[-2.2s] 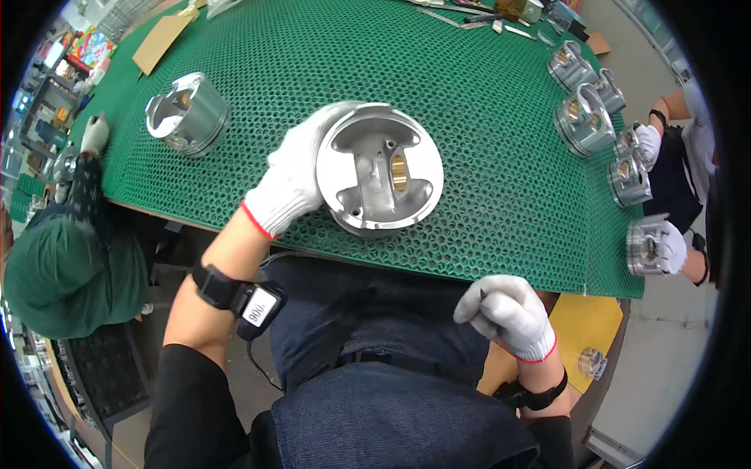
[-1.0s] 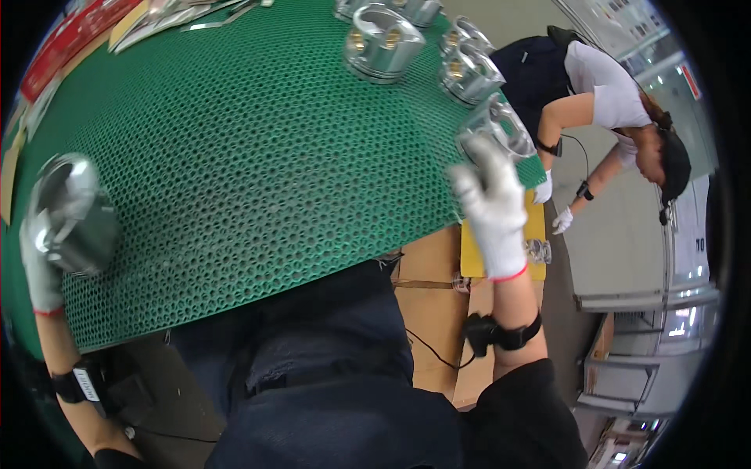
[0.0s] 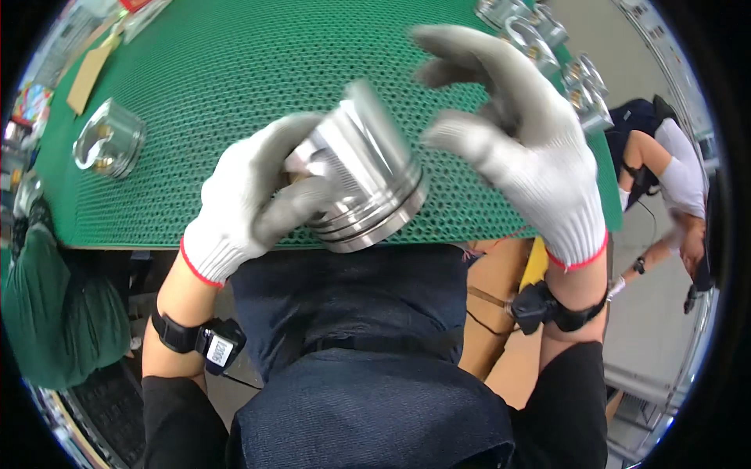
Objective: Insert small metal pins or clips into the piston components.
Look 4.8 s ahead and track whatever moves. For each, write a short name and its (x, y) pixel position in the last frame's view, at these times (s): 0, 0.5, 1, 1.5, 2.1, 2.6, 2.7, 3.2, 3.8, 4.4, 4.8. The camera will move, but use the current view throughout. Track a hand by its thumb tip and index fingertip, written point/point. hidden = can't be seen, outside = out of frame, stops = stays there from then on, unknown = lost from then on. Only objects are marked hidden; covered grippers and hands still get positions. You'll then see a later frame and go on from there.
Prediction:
silver aluminium piston: (358, 170) (295, 214) (250, 181) (357, 209) (358, 180) (241, 163) (256, 154) (323, 183) (349, 190) (188, 141) (114, 149)
slim metal deburring tool: hidden (429, 178) (414, 185) (394, 194) (381, 233) (392, 270) (384, 267) (451, 208) (372, 191) hidden hidden
left hand: (336, 197)/(321, 114) (294, 255)/(283, 223) (242, 169)/(221, 124) (349, 195)/(367, 142) (355, 127)/(375, 105) (251, 228)/(155, 162) (279, 225)/(187, 138) (311, 153)/(326, 91) (339, 173)/(353, 120) (167, 137)/(167, 102) (102, 152)/(101, 141)
right hand: (429, 128)/(428, 31) (431, 184)/(434, 173) (420, 189)/(425, 179) (394, 205)/(388, 204) (383, 241)/(411, 237) (399, 273)/(392, 275) (388, 272)/(380, 278) (452, 212)/(420, 237) (373, 205)/(369, 194) (507, 185)/(511, 164) (565, 180)/(577, 165)

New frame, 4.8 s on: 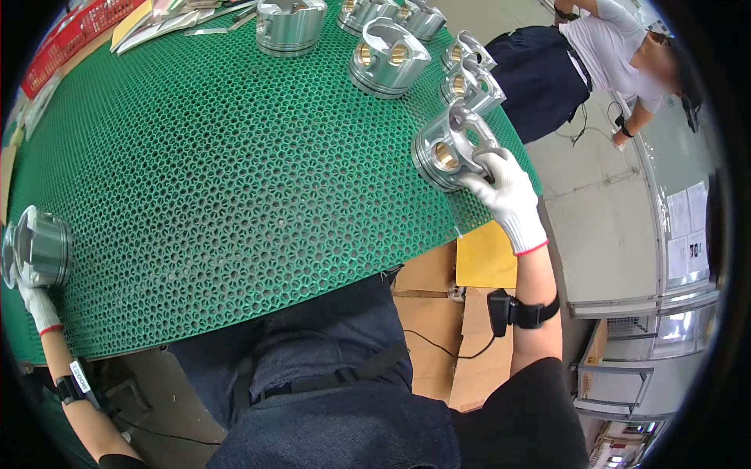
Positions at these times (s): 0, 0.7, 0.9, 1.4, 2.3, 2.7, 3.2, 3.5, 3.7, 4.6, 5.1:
silver aluminium piston: (454, 148) (220, 276) (185, 281) (185, 282) (249, 294) (236, 302) (244, 259) (185, 265) (148, 276) (209, 300) (221, 267)
slim metal deburring tool: hidden (241, 130) hidden hidden hidden (271, 267) (272, 307) (320, 322) (315, 337) (277, 279) (241, 309)
left hand: (32, 254)/(29, 243) (221, 320)/(183, 242) (190, 334)/(167, 277) (205, 348)/(170, 287) (240, 290)/(235, 237) (225, 288)/(223, 235) (228, 208)/(240, 184) (155, 237)/(144, 181) (172, 306)/(83, 277) (207, 282)/(201, 234) (214, 218)/(211, 195)
right hand: (463, 179)/(474, 157) (223, 199)/(219, 126) (296, 208)/(300, 177) (323, 213)/(309, 202) (358, 241)/(339, 212) (274, 282)/(272, 274) (283, 309)/(303, 298) (321, 327)/(333, 318) (318, 337)/(319, 336) (284, 284)/(281, 295) (252, 309)/(259, 296)

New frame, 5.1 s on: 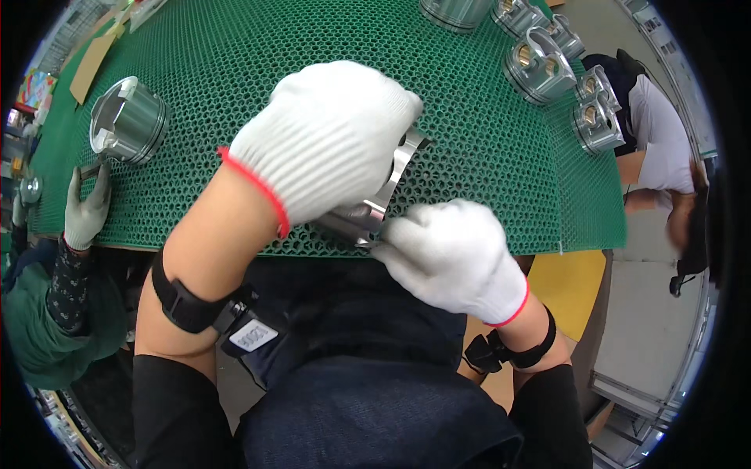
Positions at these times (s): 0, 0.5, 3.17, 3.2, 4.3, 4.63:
silver aluminium piston: (370, 193) (231, 153) (143, 142) stops
slim metal deburring tool: (375, 243) hidden (445, 147) stops
yellow plastic sheet: (566, 288) (566, 288) (502, 365) (502, 366) (587, 401) (633, 302)
left hand: (379, 145)/(383, 121) (232, 149)/(230, 97) (486, 325)/(485, 299) (484, 323)/(481, 298) (549, 443)/(575, 420) outside
right hand: (385, 246)/(394, 236) (412, 219)/(430, 223) (444, 444)/(429, 435) (444, 444)/(430, 435) (501, 405)/(496, 393) (592, 389)/(592, 362)

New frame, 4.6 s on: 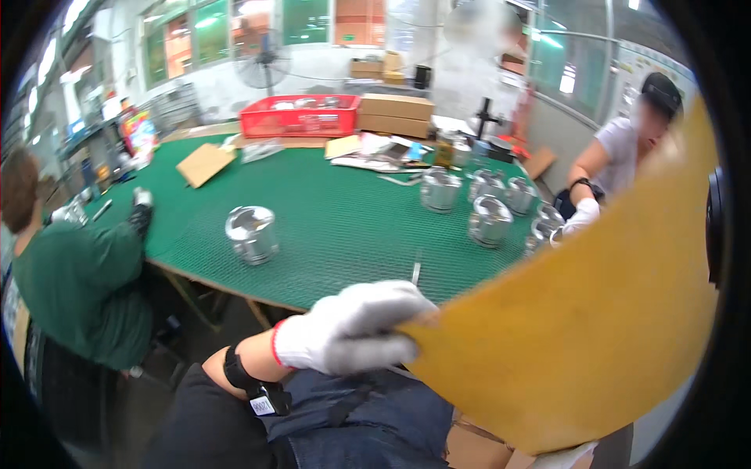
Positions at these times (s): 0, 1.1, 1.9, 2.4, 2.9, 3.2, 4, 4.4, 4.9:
silver aluminium piston: (489, 220) (489, 220) (489, 220) (489, 220) (489, 220) (489, 220) (489, 220) (489, 220) (480, 272)
yellow plastic sheet: (581, 328) (140, 437) (235, 390) (217, 369) (220, 343) (232, 335) (240, 342) stops
left hand: (409, 356)/(435, 322) (240, 412)/(250, 407) (231, 425)/(224, 423) (202, 386)/(196, 385) (222, 337)/(211, 322) (226, 374)/(221, 364) (256, 424)/(256, 419) (244, 411)/(258, 396) (472, 290)/(496, 259)
right hand: (598, 435)/(591, 419) (177, 373)/(170, 360) (260, 359)/(252, 353) (384, 297)/(377, 286) (384, 301)/(375, 290) (382, 299)/(375, 288) (442, 408)/(440, 402) (426, 394)/(422, 386) (551, 272)/(565, 265)

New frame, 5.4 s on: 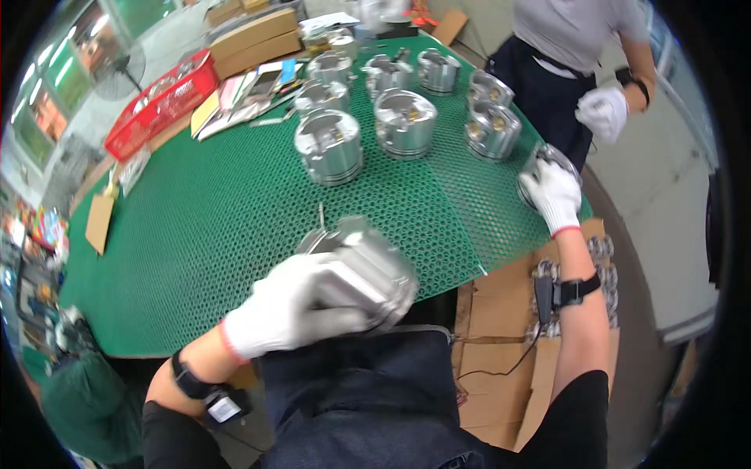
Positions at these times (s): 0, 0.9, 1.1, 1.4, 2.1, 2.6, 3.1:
silver aluminium piston: (361, 276) (227, 315) (214, 297) (222, 293) (296, 320) (311, 301) (311, 292)
silver aluminium piston: (547, 176) (229, 208) stops
slim metal deburring tool: (322, 217) (322, 217) (322, 217) (329, 241) (297, 313) (284, 305) (295, 329)
left hand: (358, 321)/(360, 270) (234, 361)/(219, 321) (218, 331)/(212, 299) (223, 342)/(208, 310) (284, 317)/(280, 284) (298, 281)/(295, 251) (287, 255)/(300, 239)
right hand: (525, 179)/(539, 172) (288, 216)/(271, 183) (340, 228)/(344, 202) (357, 242)/(339, 220) (332, 319)/(321, 308) (323, 308)/(311, 298) (344, 333)/(332, 328)

